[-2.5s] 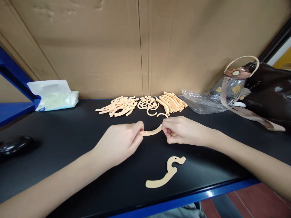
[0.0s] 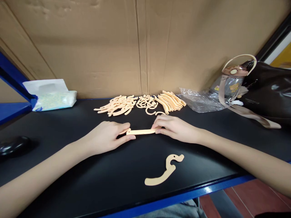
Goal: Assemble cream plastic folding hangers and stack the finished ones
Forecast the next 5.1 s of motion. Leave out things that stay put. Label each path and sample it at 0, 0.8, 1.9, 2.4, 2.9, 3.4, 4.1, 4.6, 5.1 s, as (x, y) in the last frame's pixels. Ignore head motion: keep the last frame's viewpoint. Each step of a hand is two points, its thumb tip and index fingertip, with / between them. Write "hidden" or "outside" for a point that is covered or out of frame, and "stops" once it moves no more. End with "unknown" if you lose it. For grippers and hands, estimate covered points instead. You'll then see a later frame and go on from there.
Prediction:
cream folding hanger body with hook: (154, 130) (153, 131) (154, 129) (155, 130) (159, 129) (157, 128) (152, 138) (144, 140) (119, 148)
cream notched hanger end piece: (125, 131) (125, 133) (123, 135) (120, 135) (132, 122) (133, 128) (132, 126) (131, 125) (128, 122)
left hand: (135, 135)/(121, 138) (135, 134)/(122, 139) (134, 135)/(119, 140) (128, 136)/(120, 137) (124, 133)/(129, 137) (135, 135)/(138, 126) (125, 135)/(137, 138) (131, 127)/(133, 123) (126, 129)/(131, 126)
right hand: (156, 131)/(153, 133) (156, 131)/(153, 133) (157, 129)/(154, 132) (157, 132)/(154, 130) (160, 129)/(159, 128) (158, 129)/(156, 127) (155, 140)/(153, 129) (154, 143)/(147, 134) (157, 141)/(149, 134)

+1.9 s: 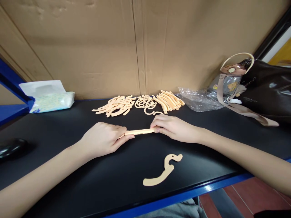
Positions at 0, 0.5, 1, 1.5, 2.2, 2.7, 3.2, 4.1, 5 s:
cream folding hanger body with hook: (152, 130) (154, 130) (157, 129) (156, 128) (151, 138) (143, 140) (117, 149) (146, 140) (114, 138)
cream notched hanger end piece: (121, 136) (118, 135) (130, 122) (132, 128) (130, 126) (130, 125) (126, 122) hidden (128, 125)
cream notched hanger end piece: (165, 172) (165, 172) (165, 172) (165, 172) (165, 172) (165, 172) (165, 172) (165, 171) (180, 139)
left hand: (132, 136)/(117, 141) (126, 136)/(118, 138) (122, 133)/(127, 138) (133, 136)/(136, 126) (123, 136)/(135, 139) (129, 127)/(132, 124) (124, 129)/(129, 126) (145, 134)/(145, 133) (152, 145)/(151, 145)
right hand: (155, 129)/(153, 132) (155, 132)/(152, 130) (158, 129)/(157, 128) (156, 129)/(155, 127) (153, 140)/(151, 129) (153, 144)/(146, 134) (155, 141)/(147, 134) (167, 155)/(163, 147) (165, 140)/(173, 130)

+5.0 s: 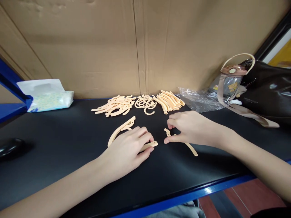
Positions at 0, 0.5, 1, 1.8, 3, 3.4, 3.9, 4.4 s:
cream folding hanger body with hook: (114, 138) (113, 138) (113, 139) (112, 140) (114, 139) (121, 134) (119, 136) (121, 137)
cream notched hanger end piece: (128, 125) (127, 125) (128, 123) (128, 123) (129, 119) (130, 113) (126, 112) (127, 112)
cream notched hanger end piece: (181, 140) (173, 135) (169, 132) (165, 138) (170, 138) (172, 139) (173, 139) (173, 141)
left hand: (152, 146)/(152, 146) (152, 144)/(152, 144) (151, 142)/(151, 143) (152, 143)/(157, 140) (154, 142)/(157, 139) (156, 142)/(158, 141) (155, 140)/(160, 139) (155, 140)/(157, 142)
right hand: (165, 141)/(173, 131) (169, 135)/(175, 138) (161, 138)/(165, 138) (161, 142)/(164, 144) (163, 145)/(155, 139) (164, 146)/(156, 142) (165, 145)/(156, 141) (163, 148)/(156, 144)

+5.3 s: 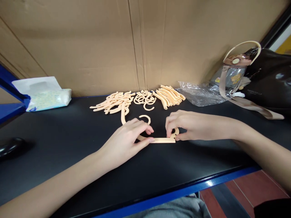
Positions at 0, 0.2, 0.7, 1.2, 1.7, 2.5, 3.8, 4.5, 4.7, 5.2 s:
cream folding hanger body with hook: (140, 137) (138, 138) (140, 147) (138, 145) (148, 144) (162, 141) (112, 121) stops
cream notched hanger end piece: (126, 111) hidden hidden hidden (141, 122) (143, 128) (95, 118) stops
cream notched hanger end piece: (176, 132) (173, 133) (165, 131) (161, 131) (162, 127) (140, 140) (97, 125) (90, 127) stops
left hand: (152, 137)/(152, 135) (147, 128)/(147, 120) (149, 133)/(146, 116) (142, 128)/(145, 117) (137, 126)/(146, 116) (146, 142)/(153, 118) (101, 125)/(112, 113) (108, 103)/(105, 104) (107, 104)/(102, 104) (103, 109)/(104, 105)
right hand: (175, 138)/(171, 142) (175, 138)/(176, 145) (164, 149)/(162, 135) (165, 149)/(158, 134) (171, 127)/(156, 130) (158, 131)/(151, 124) (166, 129)/(152, 130) (166, 129)/(151, 133) (164, 129)/(152, 133) (166, 121)/(154, 127)

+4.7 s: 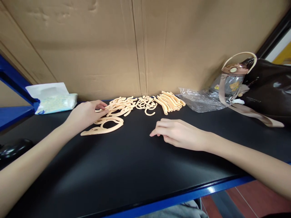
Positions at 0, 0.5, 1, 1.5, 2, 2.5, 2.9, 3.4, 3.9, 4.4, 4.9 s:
cream notched hanger end piece: (104, 109) (105, 109) (100, 104) (155, 145) (156, 149) stops
cream notched hanger end piece: hidden hidden hidden hidden hidden (120, 112) (121, 112) (125, 111) (128, 110) (156, 149) (156, 151)
left hand: (111, 109)/(106, 109) (107, 113)/(107, 109) (106, 104)/(104, 102) (148, 146)/(150, 147) (147, 153)/(153, 152) (121, 112)/(119, 114) (123, 114)/(119, 116) unknown
right hand: (165, 134)/(152, 137) (166, 127)/(155, 131) (172, 127)/(159, 131) (173, 119)/(161, 123) (169, 120)/(160, 123) (169, 121)/(161, 124) (168, 121)/(159, 123) (168, 122)/(159, 124) (169, 122)/(160, 124) (166, 122)/(169, 125) (166, 122)/(167, 127)

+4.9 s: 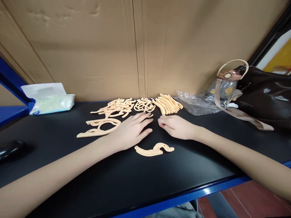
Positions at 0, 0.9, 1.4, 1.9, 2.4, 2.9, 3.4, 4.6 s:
cream hanger hook: (147, 114) (146, 143) (151, 138) (154, 138) stops
left hand: (152, 130)/(153, 120) (147, 138)/(149, 142) (151, 159)/(157, 138) (149, 153)/(157, 139) stops
right hand: (164, 125)/(165, 130) (165, 126)/(164, 131) (165, 126)/(164, 130) (164, 125)/(164, 130) (163, 126)/(163, 131) (162, 125)/(163, 130) (162, 125)/(164, 130) (156, 104)/(162, 101)

